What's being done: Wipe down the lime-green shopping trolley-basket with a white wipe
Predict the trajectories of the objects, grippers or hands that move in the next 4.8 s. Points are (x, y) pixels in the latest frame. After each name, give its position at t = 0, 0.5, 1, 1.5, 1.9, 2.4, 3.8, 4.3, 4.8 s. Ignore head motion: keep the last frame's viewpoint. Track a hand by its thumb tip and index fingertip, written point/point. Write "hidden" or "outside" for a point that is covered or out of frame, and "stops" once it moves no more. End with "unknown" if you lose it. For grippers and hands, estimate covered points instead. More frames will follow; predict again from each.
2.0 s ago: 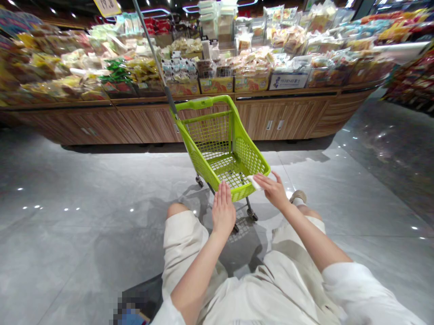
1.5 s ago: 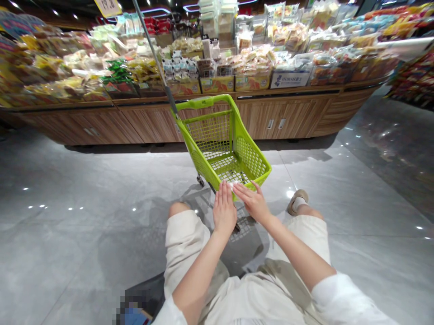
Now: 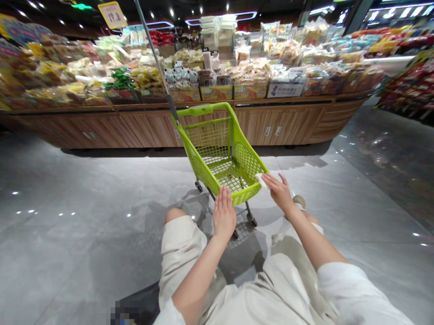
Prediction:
white wipe: (260, 180) (234, 192) (236, 187) (250, 178) (250, 180) (229, 190) (254, 182) (228, 191) (232, 189)
right hand: (272, 187)/(259, 178) (249, 200)/(232, 192) (242, 202)/(230, 187) (254, 188)/(245, 176) (262, 184)/(248, 176) (244, 200)/(229, 191) (267, 188)/(253, 180) (241, 202)/(227, 193) (241, 203)/(229, 191)

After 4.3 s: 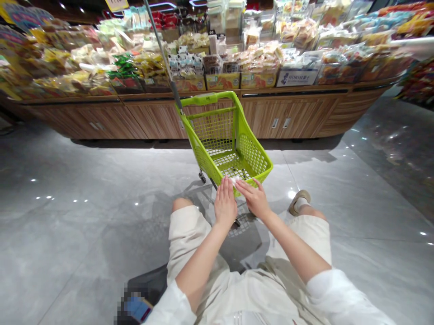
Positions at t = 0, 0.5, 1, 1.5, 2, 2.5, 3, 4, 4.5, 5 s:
lime-green shopping trolley: (226, 145) (226, 145) (225, 146) (225, 146) (228, 150) (227, 151) (241, 143) (264, 141) (266, 144) (267, 144)
white wipe: (235, 182) (238, 181) (269, 170) (258, 177) (270, 177) (242, 189) (221, 180) (266, 155) (236, 180) (245, 177)
left hand: (232, 199)/(230, 179) (232, 199)/(230, 179) (235, 198)/(233, 179) (232, 198)/(230, 180) (232, 204)/(230, 183) (211, 185)/(197, 172) (213, 171)/(214, 164) (234, 179)/(234, 168) (232, 186)/(231, 171) (240, 190)/(236, 170)
right hand: (247, 195)/(233, 185) (247, 195)/(235, 183) (276, 181)/(266, 167) (271, 183)/(257, 174) (282, 186)/(270, 176) (254, 200)/(241, 191) (229, 185)/(217, 181) (276, 160)/(263, 153) (241, 182)/(231, 173) (250, 180)/(240, 169)

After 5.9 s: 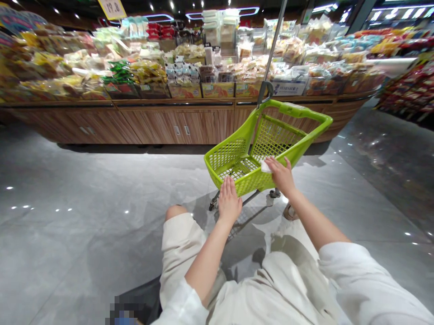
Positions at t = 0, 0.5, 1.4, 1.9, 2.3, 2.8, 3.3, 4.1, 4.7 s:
white wipe: (266, 167) (266, 167) (240, 185) (239, 185) (241, 185) (242, 185) (244, 185) (264, 171) (268, 170)
right hand: (272, 170)/(261, 162) (273, 172)/(261, 162) (247, 189)/(236, 180) (247, 190)/(234, 181) (249, 187)/(239, 176) (251, 188)/(240, 177) (253, 188)/(243, 176) (272, 175)/(261, 165) (276, 176)/(265, 163)

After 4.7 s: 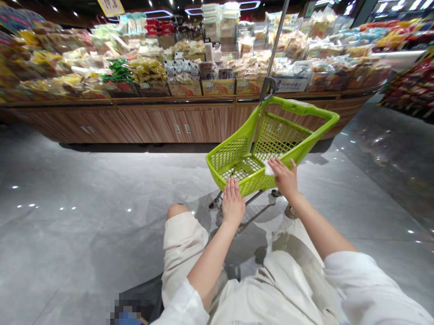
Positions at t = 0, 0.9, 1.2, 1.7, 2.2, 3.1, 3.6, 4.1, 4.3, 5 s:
white wipe: (269, 168) (243, 185) (269, 168) (246, 184) (241, 185) (271, 168) (269, 169) (265, 171) (248, 182) (243, 185)
right hand: (277, 174)/(266, 161) (251, 192)/(237, 181) (276, 175)/(265, 162) (257, 188)/(242, 179) (249, 193)/(236, 180) (277, 174)/(267, 162) (275, 177)/(263, 164) (272, 178)/(261, 165) (257, 188)/(245, 174) (251, 192)/(238, 180)

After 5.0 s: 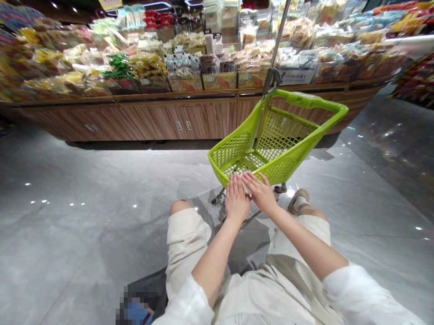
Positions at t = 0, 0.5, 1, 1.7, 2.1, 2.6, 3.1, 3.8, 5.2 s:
white wipe: (245, 182) (248, 180) (252, 176) (249, 176) (242, 180) (243, 179) (245, 178) (258, 171) (245, 179)
right hand: (253, 189)/(239, 177) (257, 185)/(243, 173) (259, 181)/(248, 168) (259, 179)/(246, 169) (251, 186)/(239, 174) (250, 185)/(240, 174) (254, 184)/(243, 172) (268, 177)/(254, 165) (255, 182)/(242, 173)

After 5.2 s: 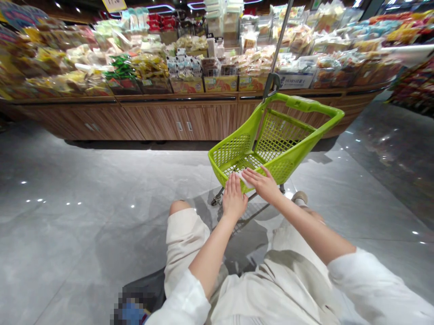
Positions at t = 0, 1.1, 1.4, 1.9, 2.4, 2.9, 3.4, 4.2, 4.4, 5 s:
white wipe: (245, 180) (263, 170) (246, 181) (246, 183) (247, 182) (250, 179) (255, 175) (246, 183) (268, 168) (269, 166)
right hand: (254, 183)/(242, 174) (272, 176)/(259, 165) (252, 187)/(241, 176) (255, 188)/(242, 177) (257, 186)/(243, 176) (260, 183)/(247, 174) (265, 180)/(252, 170) (254, 187)/(242, 176) (276, 173)/(264, 162) (275, 174)/(266, 161)

